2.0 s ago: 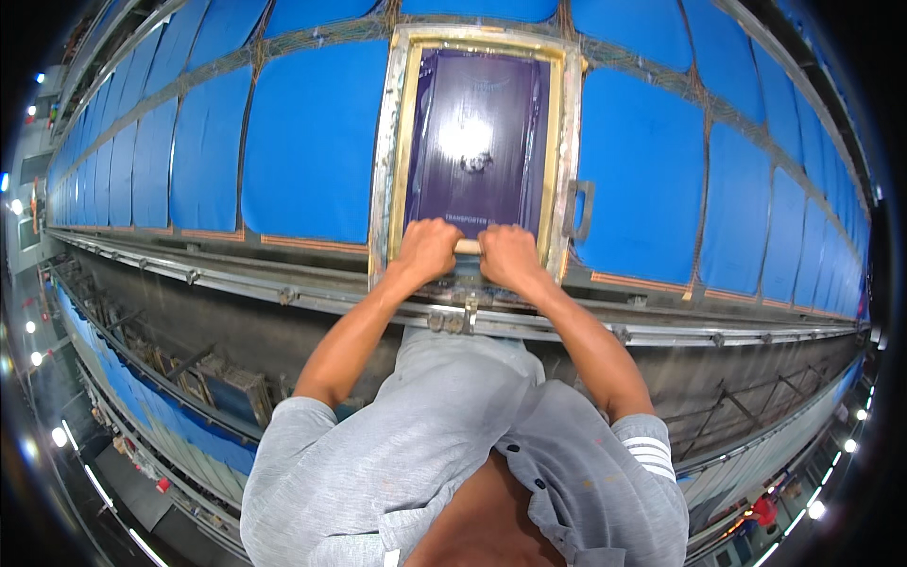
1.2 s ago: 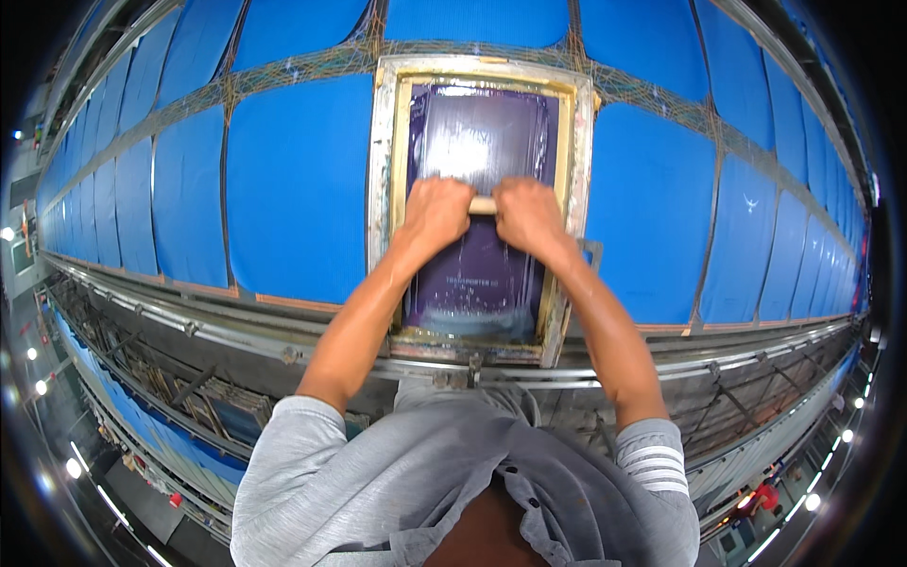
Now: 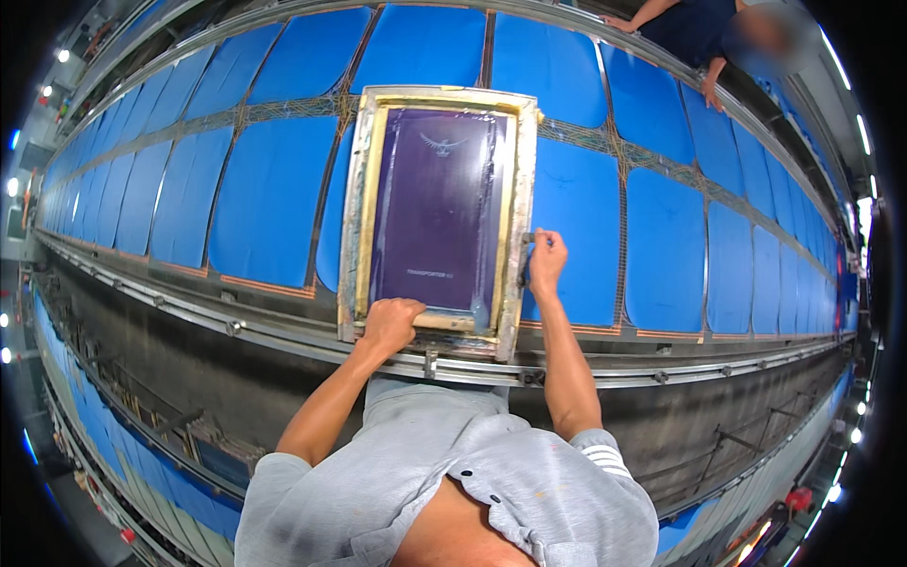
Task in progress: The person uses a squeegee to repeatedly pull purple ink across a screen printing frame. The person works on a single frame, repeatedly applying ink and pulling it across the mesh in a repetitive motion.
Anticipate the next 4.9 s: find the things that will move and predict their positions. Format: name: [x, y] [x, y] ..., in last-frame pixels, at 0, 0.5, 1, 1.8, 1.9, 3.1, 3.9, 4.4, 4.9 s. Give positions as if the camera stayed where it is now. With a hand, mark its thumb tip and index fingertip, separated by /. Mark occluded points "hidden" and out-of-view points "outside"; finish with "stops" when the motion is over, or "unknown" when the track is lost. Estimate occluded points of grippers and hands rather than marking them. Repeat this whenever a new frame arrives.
wooden-handled squeegee: [425, 319] [416, 312] [411, 319] [450, 130] [448, 140] [449, 153] [443, 172] [444, 170] [409, 314]
left hand: [410, 319]/[424, 308] [398, 311]/[411, 302] [395, 317]/[406, 303] [429, 133]/[435, 131] [427, 140]/[433, 138] [428, 153]/[436, 152] [419, 173]/[429, 172] [422, 171]/[424, 170] [394, 313]/[406, 308]
right hand: [541, 230]/[538, 237] [528, 234]/[527, 241] [525, 233]/[524, 238] [469, 142]/[468, 137] [468, 149]/[467, 146] [470, 162]/[467, 159] [464, 179]/[462, 177] [466, 176]/[462, 173] [439, 292]/[446, 281]

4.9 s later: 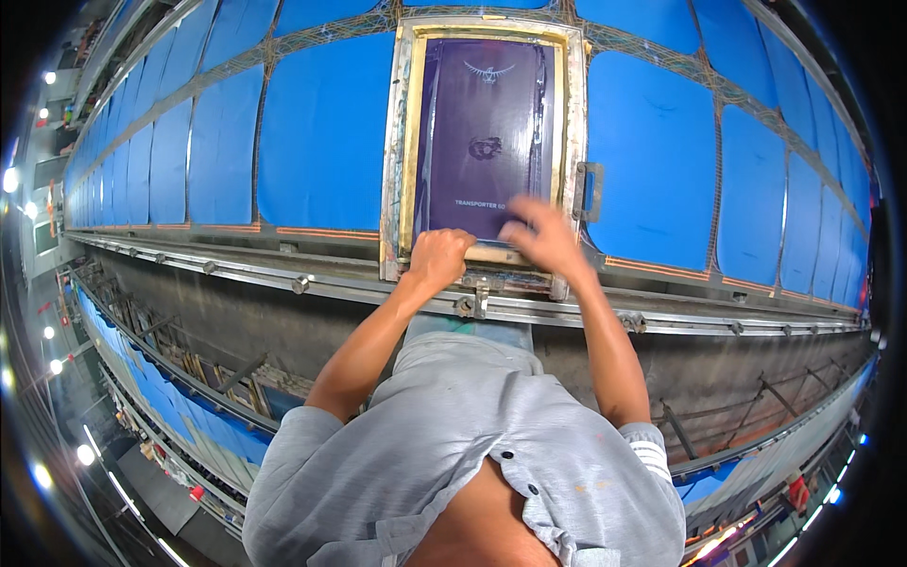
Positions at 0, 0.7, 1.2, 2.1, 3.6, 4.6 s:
screen printing frame with purple mesh: [483, 146] [460, 127] [459, 129] [411, 134] stops
wooden-handled squeegee: [473, 251] [440, 248] [427, 248] [442, 44] [440, 27] [445, 13]
left hand: [457, 251]/[470, 245] [422, 255]/[434, 245] [411, 256]/[414, 250] [420, 48]/[424, 48] [418, 35]/[424, 34] [420, 21]/[424, 20]
right hand: [507, 229]/[514, 215] [590, 150]/[583, 172] [580, 163]/[569, 165] [472, 31]/[488, 15] [462, 34]/[462, 32] [465, 17]/[467, 16]

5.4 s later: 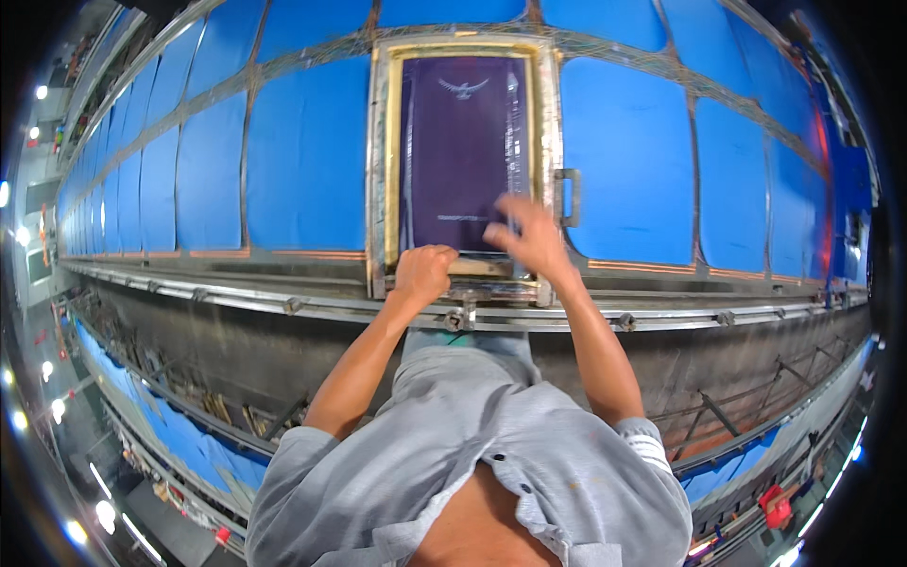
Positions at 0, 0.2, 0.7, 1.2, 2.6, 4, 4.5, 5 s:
wooden-handled squeegee: [456, 265] [462, 260] [446, 257] [465, 252] [476, 155] [469, 259] [483, 68] [475, 127]
left hand: [438, 267]/[451, 256] [442, 263]/[457, 246] [425, 262]/[443, 247] [448, 261]/[461, 240] [457, 156]/[460, 156] [452, 259]/[458, 257] [459, 70]/[462, 69] [452, 126]/[460, 125]
right hand: [491, 231]/[501, 213] [572, 161]/[573, 163] [562, 159]/[558, 163] [573, 170]/[573, 175] [498, 159]/[492, 155] [490, 261]/[485, 255] [506, 72]/[503, 71] [496, 129]/[492, 126]

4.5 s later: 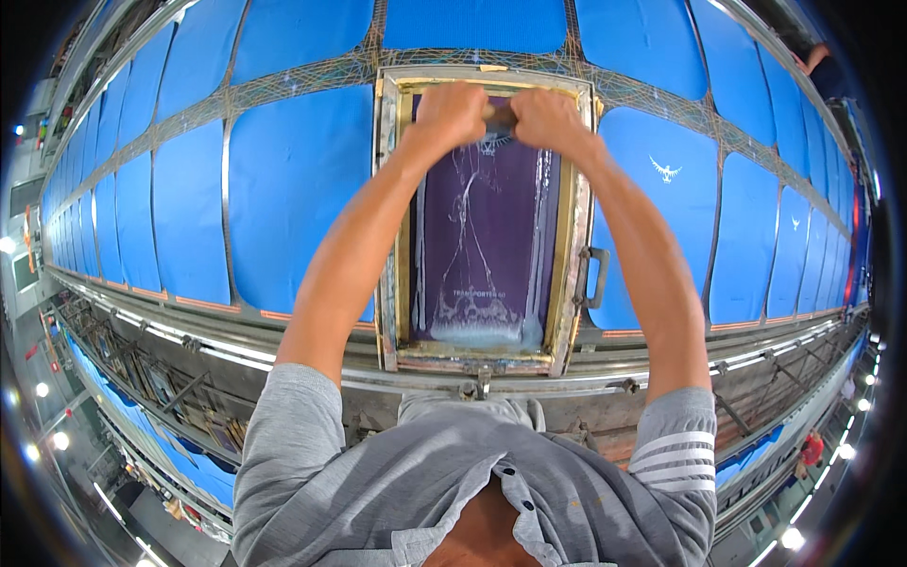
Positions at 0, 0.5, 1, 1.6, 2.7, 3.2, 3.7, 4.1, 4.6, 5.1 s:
screen printing frame with purple mesh: [483, 224] [483, 224] [483, 224] [491, 216] [480, 206] [472, 210] [476, 216] stops
wooden-handled squeegee: [499, 115] [488, 193] [460, 318] [481, 328] [485, 311] [471, 316] [496, 94] [494, 147] [482, 309] [493, 76]
left hand: [470, 117]/[473, 114] [462, 192]/[471, 189] [444, 326]/[450, 317] [457, 334]/[473, 315] [472, 319]/[476, 310] [452, 323]/[462, 304] [472, 94]/[472, 93] [469, 146]/[466, 145] [458, 314]/[466, 307] [462, 83]/[463, 80]
right hand: [526, 123]/[522, 117] [513, 198]/[507, 192] [493, 303]/[505, 269] [602, 216]/[600, 215] [594, 206]/[589, 202] [589, 213]/[584, 211] [532, 91]/[541, 70] [517, 147]/[517, 147] [504, 313]/[504, 311] [521, 88]/[518, 87]

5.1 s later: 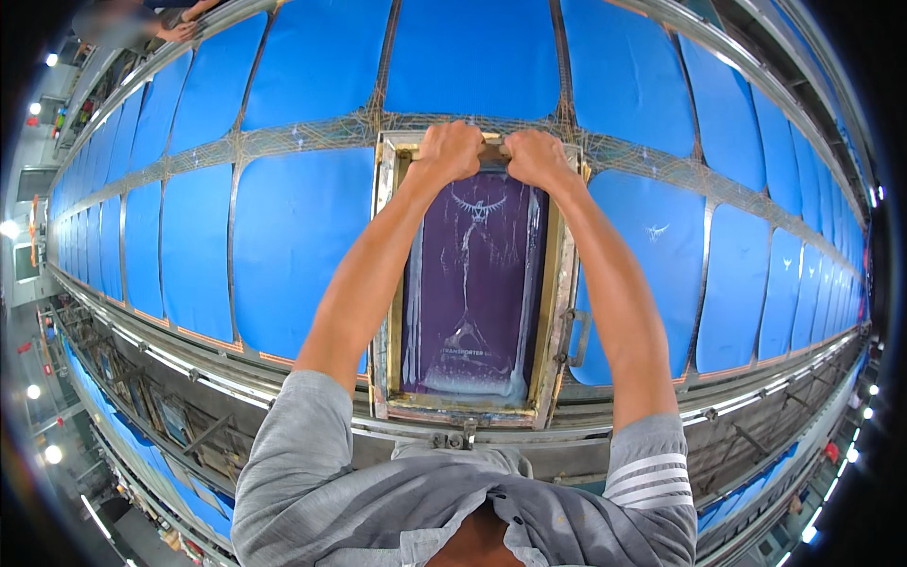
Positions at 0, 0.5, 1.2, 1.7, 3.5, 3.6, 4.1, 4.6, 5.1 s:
screen printing frame with purple mesh: [475, 281] [475, 281] [475, 281] [475, 281] [343, 253] [339, 256] [334, 262] [315, 268] [315, 268]
wooden-handled squeegee: [493, 149] [464, 392] [492, 141] [466, 349] [318, 367] [316, 371] [310, 297] [322, 136] [311, 331]
left hand: [464, 155]/[465, 152] [447, 391]/[451, 388] [463, 144]/[464, 143] [445, 353]/[450, 348] [308, 372]/[311, 362] [306, 375]/[310, 364] [298, 302]/[304, 286] [304, 144]/[308, 139] [297, 330]/[299, 330]
right hand: [518, 161]/[515, 159] [485, 394]/[482, 389] [520, 151]/[514, 150] [488, 357]/[485, 349] [444, 259]/[449, 256] [441, 258]/[446, 257] [422, 270]/[432, 264] [329, 152]/[338, 136] [326, 332]/[327, 331]

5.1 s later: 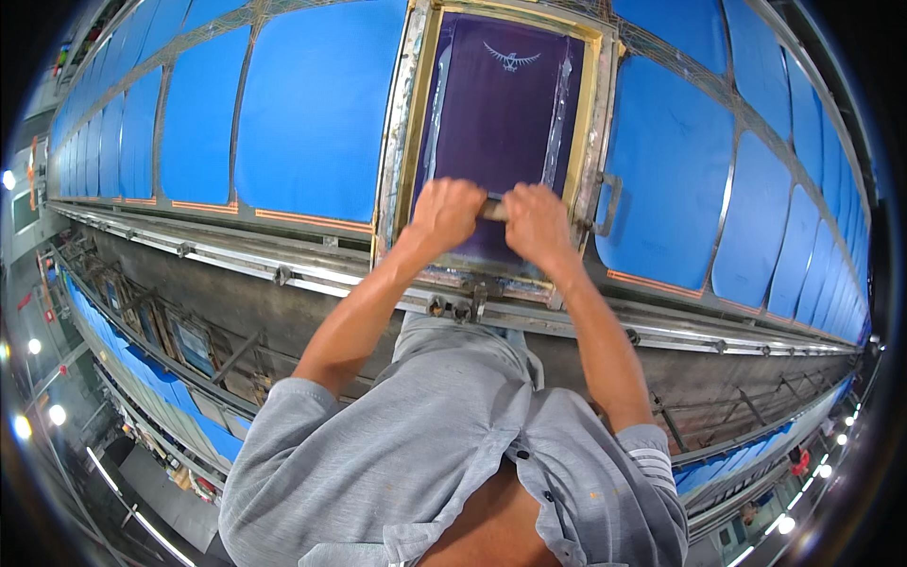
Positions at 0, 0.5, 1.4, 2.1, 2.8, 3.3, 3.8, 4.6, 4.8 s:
screen printing frame with purple mesh: [497, 139] [497, 139] [497, 139] [497, 139] [497, 139] [493, 132] [360, 115] [347, 120] [335, 121]
wooden-handled squeegee: [492, 208] [512, 122] [488, 251] [527, 14] [483, 261] [477, 258] [328, 230] [319, 172] [348, 68]
left hand: [468, 207]/[471, 207] [482, 122]/[484, 119] [464, 244]/[470, 243] [500, 13]/[503, 10] [460, 256]/[467, 252] [453, 260]/[468, 249] [314, 234]/[328, 220] [307, 172]/[315, 161] [327, 72]/[333, 68]
right hand: [515, 210]/[514, 209] [533, 134]/[531, 129] [510, 249]/[508, 248] [553, 30]/[546, 24] [498, 263]/[501, 251] [617, 158]/[614, 159] [474, 122]/[469, 138] [455, 129]/[458, 136] [436, 97]/[457, 91]

